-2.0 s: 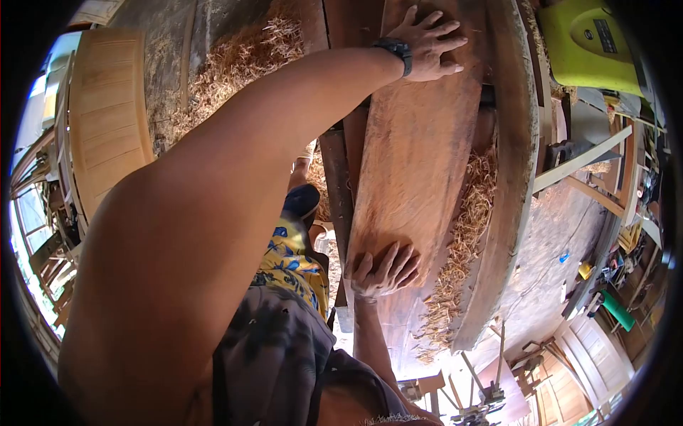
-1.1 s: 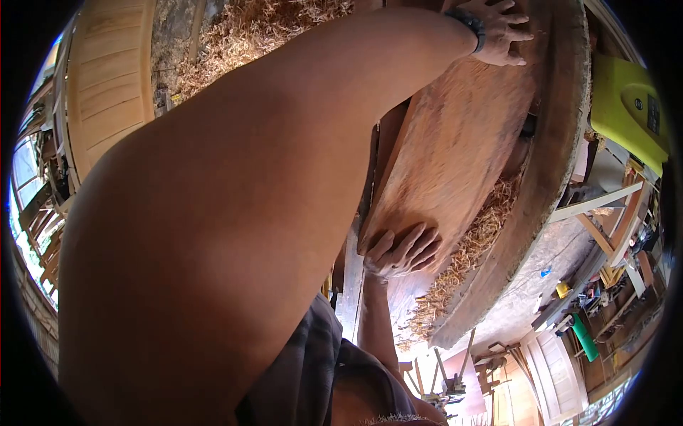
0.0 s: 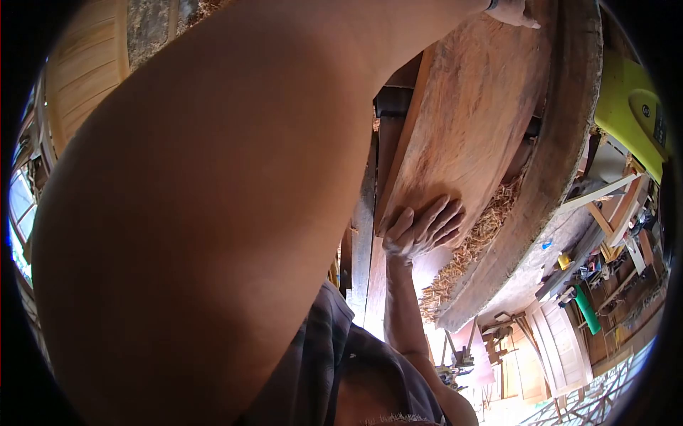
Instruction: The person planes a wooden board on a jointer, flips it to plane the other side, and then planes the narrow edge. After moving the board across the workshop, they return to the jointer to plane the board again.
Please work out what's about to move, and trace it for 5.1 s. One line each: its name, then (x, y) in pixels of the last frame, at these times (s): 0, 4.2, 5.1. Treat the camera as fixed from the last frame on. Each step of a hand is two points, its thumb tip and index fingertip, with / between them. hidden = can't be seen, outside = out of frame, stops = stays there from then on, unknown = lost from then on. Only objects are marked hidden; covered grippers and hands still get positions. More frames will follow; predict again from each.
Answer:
right hand: (408, 207)/(449, 197) (459, 7)/outside outside

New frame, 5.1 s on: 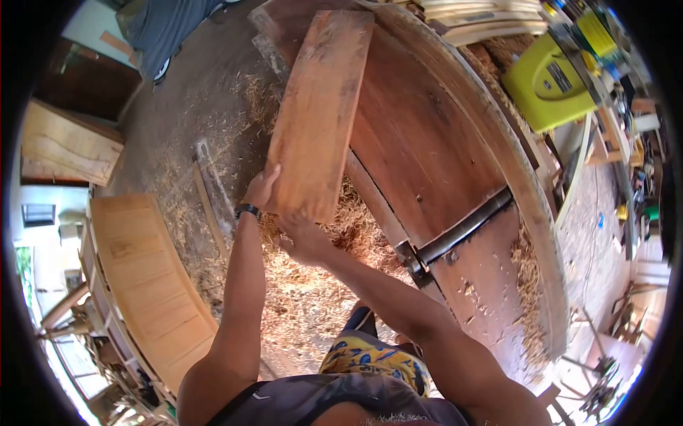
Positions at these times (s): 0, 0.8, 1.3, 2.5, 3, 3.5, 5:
thick wooden board: (318, 106) (318, 192) (373, 211) (477, 384) (489, 386) (478, 418) (505, 385)
left hand: (277, 165)/(276, 167) (284, 284)/(279, 292) (356, 336)/(316, 282) (492, 402)/(476, 390) (496, 419)/(484, 409) outside (485, 413)/(470, 405)
right hand: (277, 239)/(285, 215) (338, 290)/(349, 283) (380, 304)/(355, 305) (490, 417)/(484, 409) (477, 419)/(467, 415) outside (506, 411)/(508, 399)

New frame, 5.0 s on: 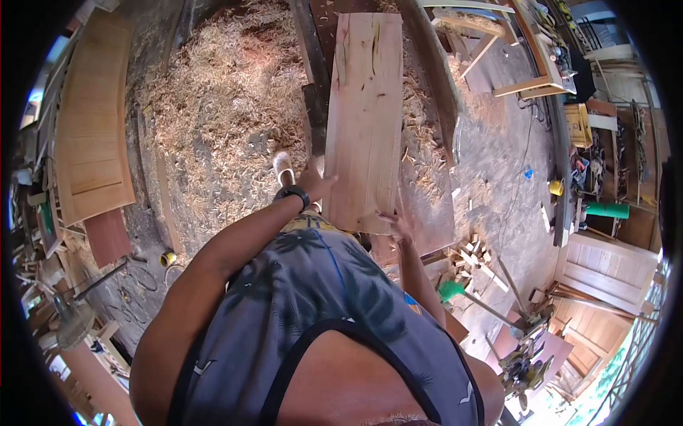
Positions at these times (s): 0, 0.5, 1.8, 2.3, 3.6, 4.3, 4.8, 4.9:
thick wooden board: (366, 117) (361, 112) (266, 77) (264, 64) (270, 60) (302, 94) (324, 117) (328, 119)
left hand: (337, 173)/(316, 154) (325, 171)/(331, 178) (189, 153)/(203, 159) (180, 147)/(192, 154) (183, 140)/(193, 149) (207, 145)/(219, 153) (242, 178)/(239, 183) (248, 186)/(254, 190)
right hand: (379, 213)/(383, 200) (360, 221)/(370, 208) (324, 63)/(321, 59) (337, 18)/(345, 13) (336, 4)/(347, 20) (332, 86)/(329, 93) (299, 215)/(301, 208) (303, 213)/(303, 216)

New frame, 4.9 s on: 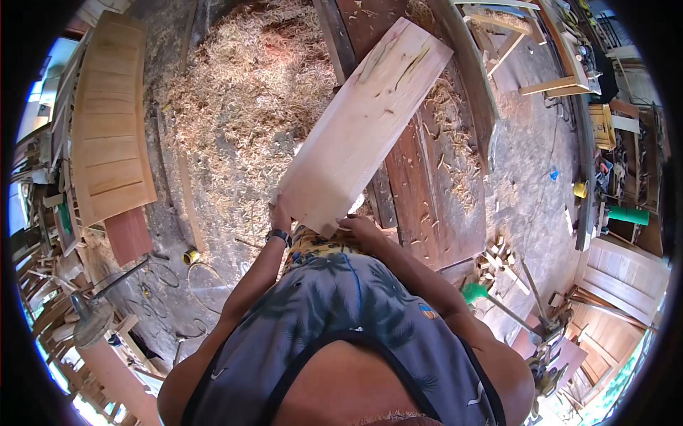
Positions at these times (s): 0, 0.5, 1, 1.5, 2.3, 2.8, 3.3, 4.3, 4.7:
thick wooden board: (361, 122) (367, 123) (368, 124) (367, 124) (372, 123) (371, 123) (371, 122) (362, 109) (337, 71)
left hand: (277, 192)/(283, 194) (287, 195)/(301, 193) (289, 195)/(300, 192) (288, 195)/(299, 194) (316, 187)/(310, 197) (328, 194)/(324, 199) (328, 197)/(314, 178) (312, 178)/(313, 174) (246, 146)/(232, 122)
right hand: (337, 222)/(336, 224) (346, 219)/(342, 221) (347, 218)/(343, 220) (347, 220)/(345, 218) (355, 222)/(363, 229) (372, 221)/(381, 228) (374, 220)/(383, 226) (349, 217)/(356, 217) (409, 88)/(418, 62)

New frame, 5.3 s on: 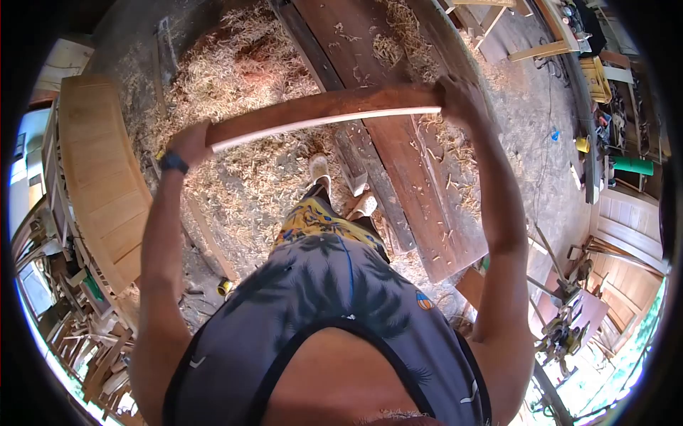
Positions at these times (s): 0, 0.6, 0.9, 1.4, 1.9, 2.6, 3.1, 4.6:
thick wooden board: (323, 110) (388, 105) (394, 104) (387, 76) (383, 49) (369, 22) outside outside
left hand: (212, 154)/(209, 126) (349, 42)/(345, 18) (435, 121)/(382, 98) (413, 84)/(362, 60) (405, 61)/(351, 41) (387, 31)/(335, 17) (323, 36)/(307, 51) (329, 66)/(316, 80)
right hand: (444, 104)/(441, 87) (431, 222)/(449, 193) (430, 221)/(451, 187) (416, 184)/(438, 146) (413, 161)/(421, 122) (404, 126)/(408, 86) (378, 78)/(386, 43) outside

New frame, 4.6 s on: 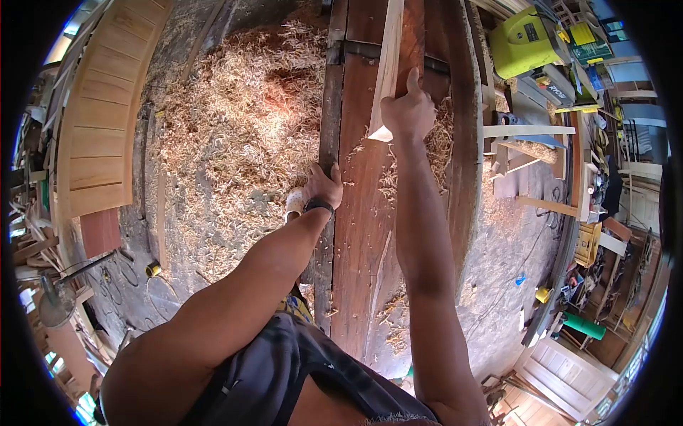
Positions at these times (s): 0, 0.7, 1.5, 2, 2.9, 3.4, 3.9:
thick wooden board: (403, 32) (402, 12) outside outside (359, 228) (369, 234) (380, 195)
left hand: (336, 165)/(316, 169) (336, 167)/(318, 171) (336, 170)/(316, 167) (336, 170)/(318, 166) (382, 242)/(345, 192) (396, 229)/(379, 170) (403, 183)/(387, 122)
right hand: (394, 99)/(415, 69) (405, 42)/(423, 20) outside (393, 10)/outside (336, 348)/(358, 333) (345, 342)/(374, 323) (350, 314)/(380, 288)

